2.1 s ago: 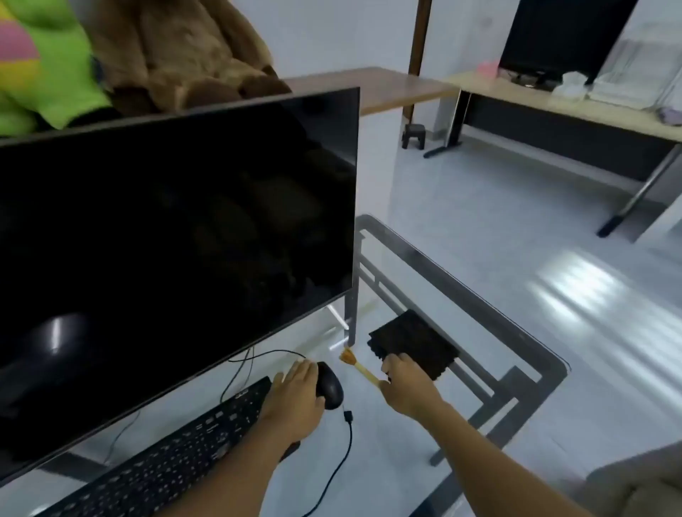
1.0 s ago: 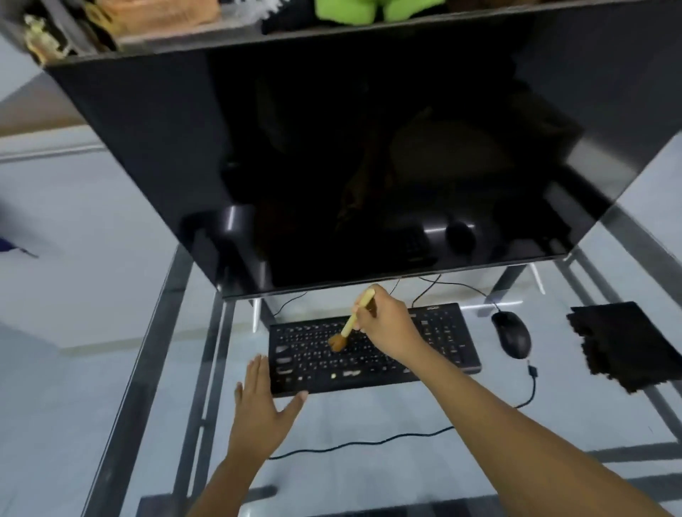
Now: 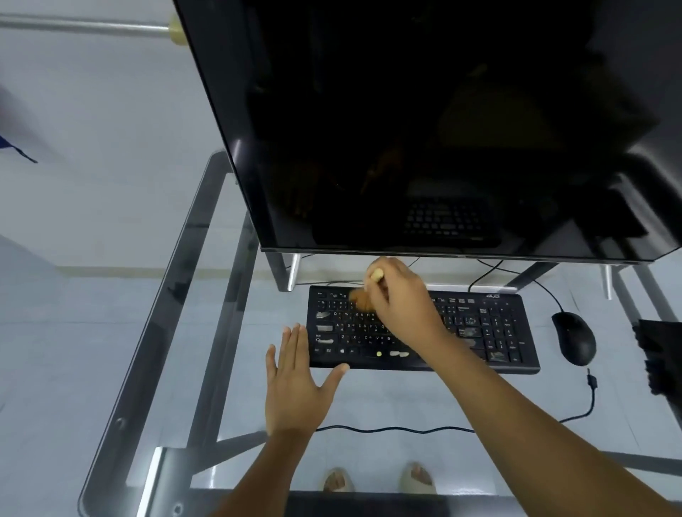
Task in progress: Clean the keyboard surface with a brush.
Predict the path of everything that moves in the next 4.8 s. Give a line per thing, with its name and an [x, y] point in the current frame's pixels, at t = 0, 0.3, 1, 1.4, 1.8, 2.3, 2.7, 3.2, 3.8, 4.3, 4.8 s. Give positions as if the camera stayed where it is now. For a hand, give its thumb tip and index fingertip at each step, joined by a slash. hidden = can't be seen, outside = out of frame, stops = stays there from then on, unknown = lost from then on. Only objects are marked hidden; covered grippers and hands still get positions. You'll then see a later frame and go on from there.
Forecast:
small brush with yellow handle and brown bristles: [368, 290] [359, 264] [344, 335] [393, 307] [424, 278] [456, 285] [451, 329] [492, 289] [484, 306] [448, 305] [404, 298]
right hand: [369, 277]/[370, 282] [357, 264]/[356, 265] [348, 318]/[349, 324] [399, 290]/[399, 294] [429, 267]/[431, 274] [459, 274]/[460, 279] [452, 301]/[458, 308] [503, 275]/[504, 282] [500, 291]/[499, 294] [460, 286]/[460, 291] [413, 284]/[412, 288]

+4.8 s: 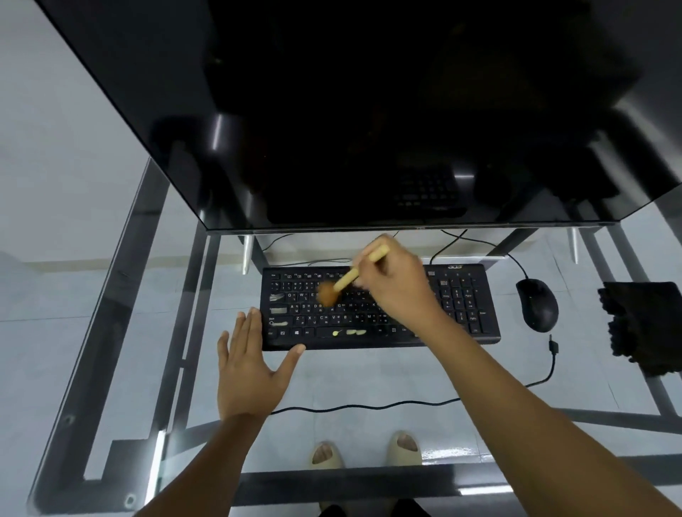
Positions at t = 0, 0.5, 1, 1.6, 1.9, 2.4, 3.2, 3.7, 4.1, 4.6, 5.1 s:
small brush with yellow handle and brown bristles: [351, 276] [342, 264] [313, 244] [326, 261] [380, 258] [436, 258] [516, 260] [530, 274] [506, 288] [487, 288] [477, 271]
left hand: [299, 345]/[256, 310] [282, 326]/[245, 293] [316, 337]/[258, 287] [323, 336]/[268, 278] [363, 336]/[322, 262] [408, 335]/[374, 254] [460, 338]/[430, 254] [462, 339]/[432, 257] [462, 338]/[431, 257] [461, 337]/[431, 257] [449, 337]/[413, 258]
right hand: [359, 261]/[358, 265] [346, 249]/[349, 255] [306, 241]/[307, 245] [332, 250]/[331, 254] [388, 247]/[385, 252] [439, 249]/[438, 255] [527, 248]/[525, 254] [536, 265]/[532, 269] [515, 268]/[511, 274] [499, 269]/[494, 272] [487, 260]/[482, 261]

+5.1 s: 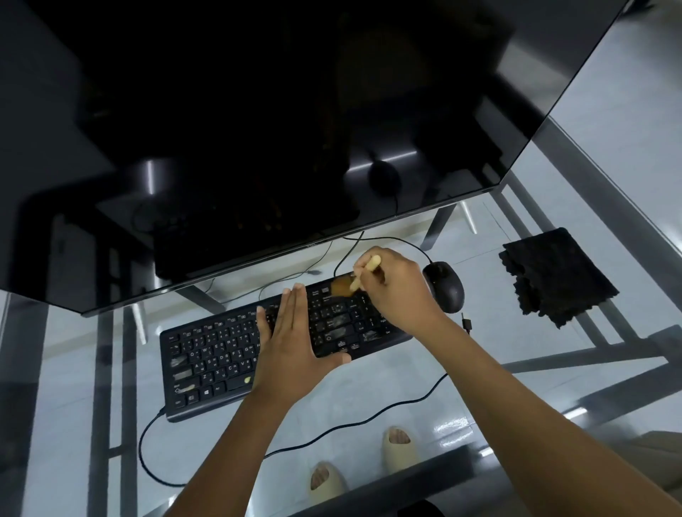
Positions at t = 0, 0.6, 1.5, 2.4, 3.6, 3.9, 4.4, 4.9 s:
small brush with yellow handle and brown bristles: [357, 279] [302, 300] [268, 294] [177, 354] [180, 328] [203, 322] [214, 314] [182, 312]
left hand: [353, 351]/[299, 281] [283, 371]/[216, 315] [230, 395]/[157, 351] [216, 404]/[142, 372] stops
right hand: [364, 266]/[359, 268] [304, 284]/[301, 288] [266, 290]/[265, 290] [173, 340]/[182, 341] [187, 315]/[186, 318] [204, 316]/[202, 318] [217, 303]/[215, 307] [174, 304]/[179, 308]

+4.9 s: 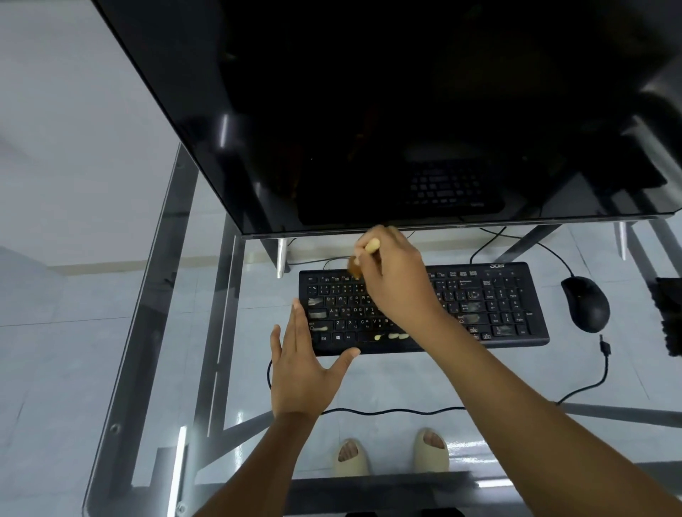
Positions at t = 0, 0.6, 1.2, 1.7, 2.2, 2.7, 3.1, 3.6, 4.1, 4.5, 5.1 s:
small brush with yellow handle and brown bristles: [363, 256] [404, 274] [444, 295] [496, 273] [544, 261] [556, 285] [577, 272] [599, 278] [557, 295] [549, 290] [490, 287]
left hand: [357, 346]/[293, 300] [356, 348]/[297, 302] [432, 339]/[388, 267] [463, 342]/[419, 262] [492, 338]/[447, 267] [498, 346]/[459, 268] [499, 344]/[459, 267] [501, 344]/[459, 267] [497, 343]/[460, 267] [496, 342]/[459, 266] [459, 333]/[404, 264]
right hand: [360, 247]/[360, 252] [410, 257]/[409, 263] [456, 273]/[452, 279] [503, 263]/[499, 266] [549, 255]/[544, 257] [568, 270]/[565, 274] [582, 264]/[581, 268] [604, 272]/[596, 277] [570, 277]/[564, 281] [563, 276]/[559, 279] [514, 272]/[502, 273]

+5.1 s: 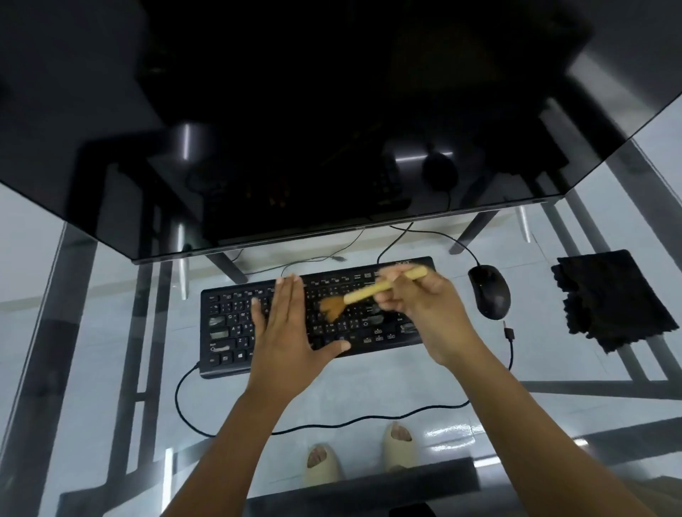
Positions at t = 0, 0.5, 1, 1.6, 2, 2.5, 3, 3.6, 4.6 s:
small brush with yellow handle and brown bristles: [372, 290] [353, 279] [304, 298] [260, 307] [272, 294] [253, 265] [244, 286] [273, 292] [266, 304]
left hand: [350, 339]/[296, 274] [261, 364]/[189, 324] [253, 368]/[197, 334] [252, 368]/[187, 333] [250, 365]/[186, 329] [251, 366]/[191, 330] stops
right hand: [393, 273]/[383, 274] [351, 284]/[345, 280] [310, 291]/[299, 289] [259, 302]/[254, 302] [279, 280]/[273, 284] [250, 258]/[249, 260] [251, 276]/[249, 280] [274, 288]/[269, 287] [273, 299]/[266, 296]

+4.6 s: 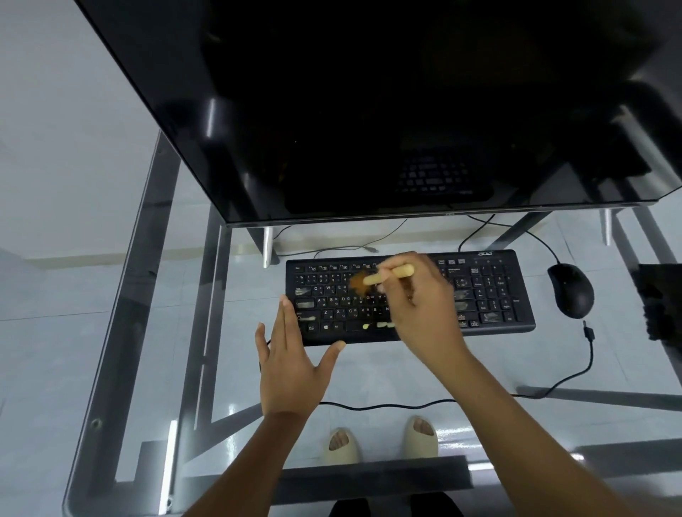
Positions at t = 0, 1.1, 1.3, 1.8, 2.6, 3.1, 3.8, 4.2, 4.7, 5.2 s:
small brush with yellow handle and brown bristles: [380, 277] [418, 282] [466, 253] [449, 276] [498, 257] [559, 256] [553, 284] [592, 269] [559, 278] [526, 258]
left hand: [341, 338]/[287, 296] [400, 329]/[359, 274] [409, 328]/[369, 274] [415, 331]/[370, 279] [467, 324]/[418, 259] [495, 324]/[444, 259] [494, 327]/[444, 261] [493, 328]/[445, 261] [492, 331]/[445, 261] [461, 318]/[411, 260]
right hand: [388, 272]/[382, 269] [432, 268]/[425, 270] [474, 249]/[470, 247] [458, 271]/[453, 270] [510, 248]/[505, 250] [567, 255]/[560, 253] [569, 267]/[565, 270] [594, 269]/[589, 270] [572, 270]/[566, 271] [541, 253]/[535, 250]

